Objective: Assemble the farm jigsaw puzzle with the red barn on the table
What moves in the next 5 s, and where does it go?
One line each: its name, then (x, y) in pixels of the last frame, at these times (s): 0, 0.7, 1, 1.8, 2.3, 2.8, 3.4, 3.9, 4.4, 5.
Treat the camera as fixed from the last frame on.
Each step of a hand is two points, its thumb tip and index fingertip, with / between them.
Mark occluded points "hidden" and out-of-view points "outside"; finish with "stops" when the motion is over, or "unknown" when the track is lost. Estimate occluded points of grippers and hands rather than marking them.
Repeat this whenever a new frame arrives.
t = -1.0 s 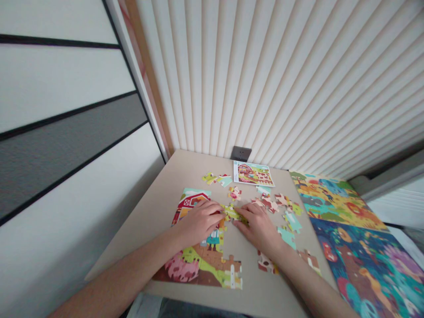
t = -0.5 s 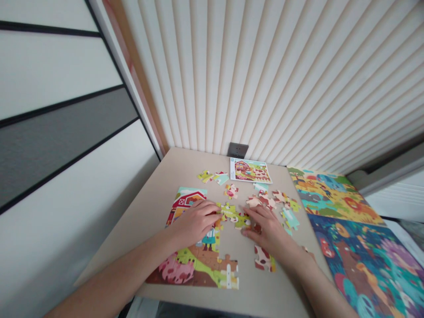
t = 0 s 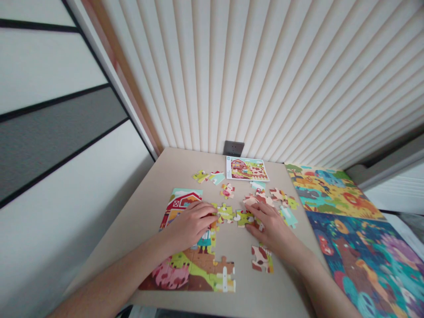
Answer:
yellow-green grass puzzle piece: (201, 176) (201, 176) (201, 176) (201, 176) (203, 177) (220, 194) (224, 212) (219, 209) stops
green patterned puzzle piece: (225, 213) (226, 213) (226, 214) (227, 221) (229, 220) (236, 218) hidden hidden hidden hidden
green puzzle piece with white and dark spots: (243, 217) (245, 216) (246, 212) (243, 208) (252, 203) stops
left hand: (210, 223)/(221, 221) (209, 223)/(221, 221) (211, 224)/(222, 224) (200, 189)/(203, 179) (205, 181)/(202, 175) (219, 203)/(224, 186) (214, 226)/(219, 204) (209, 225)/(213, 207) (208, 224)/(215, 215) (209, 224)/(216, 216)
right hand: (250, 223)/(244, 207) (251, 221)/(243, 204) (253, 219)/(246, 203) (249, 217)/(243, 204) (239, 231)/(232, 228) (244, 224)/(238, 223) (232, 224)/(227, 218) (230, 221)/(223, 214) stops

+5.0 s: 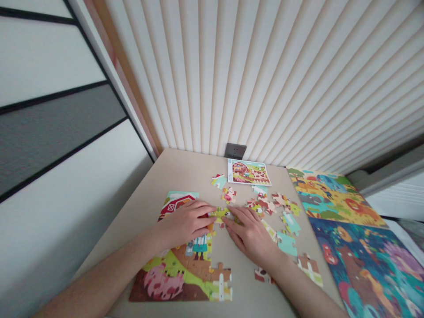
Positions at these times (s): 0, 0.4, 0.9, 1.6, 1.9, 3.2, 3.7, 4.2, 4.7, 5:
yellow-green grass puzzle piece: (221, 214) (220, 213) (219, 215) (218, 215) (220, 215) (235, 247) (244, 254) (247, 262) stops
green puzzle piece with white and dark spots: (256, 210) (256, 210) (256, 210) (256, 210) (256, 210) (256, 210) (256, 210) (254, 211) (249, 208) (234, 202)
left hand: (210, 230)/(217, 221) (209, 230)/(217, 221) (205, 223)/(210, 218) (208, 232)/(213, 229) (201, 216)/(205, 214) (208, 225)/(213, 220) (206, 222)/(209, 219) stops
right hand: (230, 227)/(221, 219) (230, 228)/(221, 219) (230, 227)/(222, 220) (228, 227)/(222, 220) (228, 227)/(225, 221) (236, 262)/(231, 245) (249, 243)/(249, 237) (257, 219)/(258, 204) (255, 217)/(250, 197) (234, 210)/(237, 191)

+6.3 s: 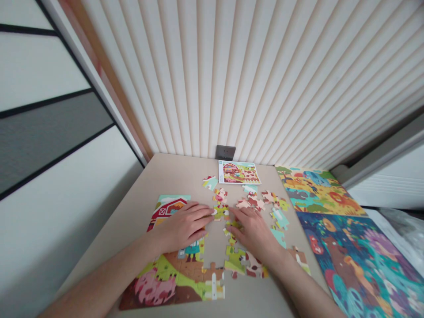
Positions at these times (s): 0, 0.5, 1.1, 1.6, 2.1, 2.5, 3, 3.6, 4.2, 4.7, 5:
yellow-green grass puzzle piece: (235, 258) (235, 258) (235, 258) (235, 258) (233, 257) (229, 251) (219, 230) (218, 230) (208, 222) (206, 216) (205, 217)
green patterned puzzle piece: (231, 233) (231, 233) (239, 232) (242, 225) (240, 223) (240, 223) hidden hidden hidden hidden hidden
left hand: (207, 231)/(217, 221) (208, 231)/(218, 221) (208, 231)/(217, 221) (208, 231)/(218, 221) (197, 216)/(204, 208) (195, 216)/(202, 211) (197, 218)/(203, 214) (200, 224)/(207, 218) (206, 233)/(211, 212) (201, 224)/(206, 208) (198, 225)/(207, 216)
right hand: (229, 227)/(228, 209) (250, 208)/(241, 203) (246, 235)/(238, 219) (248, 231)/(242, 215) (237, 273)/(236, 256) (237, 262)/(226, 240) (229, 239)/(220, 216) (229, 238)/(221, 212) (220, 230)/(215, 205) (218, 222)/(211, 207) (217, 223)/(211, 206)

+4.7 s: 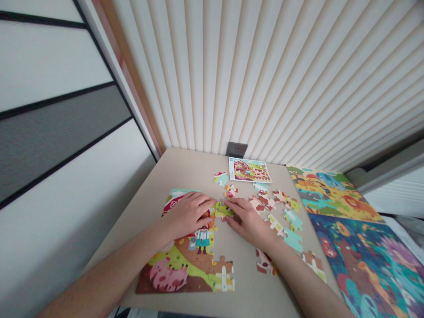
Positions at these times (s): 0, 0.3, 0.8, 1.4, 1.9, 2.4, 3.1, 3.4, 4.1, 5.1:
left hand: (212, 219)/(217, 203) (209, 219)/(217, 211) (210, 221)/(220, 218) (209, 221)/(221, 216) (209, 221)/(219, 217) (204, 218)/(215, 214) (209, 223)/(219, 221) (207, 222)/(218, 220) (205, 222)/(220, 220) (204, 224)/(216, 220)
right hand: (228, 218)/(222, 202) (227, 219)/(223, 202) (239, 217)/(232, 206) (240, 223)/(234, 207) (241, 222)/(235, 206) (237, 219)/(229, 205) (237, 220)/(230, 212) (237, 220)/(230, 214) (236, 221)/(230, 215) (226, 220)/(218, 213)

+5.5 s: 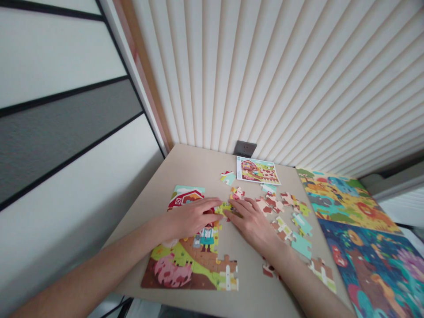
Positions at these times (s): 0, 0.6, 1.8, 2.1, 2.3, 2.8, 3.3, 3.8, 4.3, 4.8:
left hand: (209, 220)/(222, 219) (210, 219)/(222, 217) (208, 221)/(223, 219) (210, 222)/(224, 218) (209, 224)/(225, 220) (205, 215)/(215, 213) (210, 228)/(222, 219) stops
right hand: (233, 218)/(225, 213) (232, 217)/(221, 207) (237, 222)/(233, 212) (248, 222)/(244, 209) (251, 222)/(246, 210) (245, 225)/(238, 214) (233, 223)/(228, 207) (234, 220)/(229, 205) (233, 219)/(229, 204) (234, 221)/(226, 213)

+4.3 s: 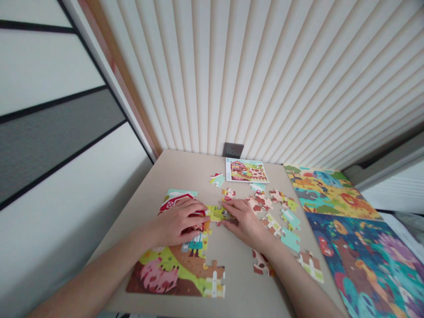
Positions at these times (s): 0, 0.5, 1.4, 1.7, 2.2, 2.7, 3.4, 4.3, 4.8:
yellow-green grass puzzle piece: (215, 213) (213, 212) (212, 212) (213, 213) (236, 211) hidden hidden hidden hidden
light blue puzzle piece with red roof corner: (217, 179) (217, 179) (217, 179) (217, 179) (217, 179) (213, 180) (211, 191) (205, 196) (207, 198)
left hand: (199, 232)/(211, 222) (200, 230)/(212, 222) (201, 231)/(213, 222) (200, 231)/(211, 224) (201, 230)/(212, 221) (182, 211)/(190, 196) (189, 217)/(192, 195) (192, 215)/(197, 200) (191, 215)/(197, 201)
right hand: (223, 220)/(219, 206) (224, 223)/(216, 215) (224, 220)/(218, 212) (221, 215)/(221, 213) (241, 216)/(238, 211) (210, 192)/(214, 193) (217, 196)/(210, 183) (207, 200)/(202, 191) (215, 195)/(206, 191)

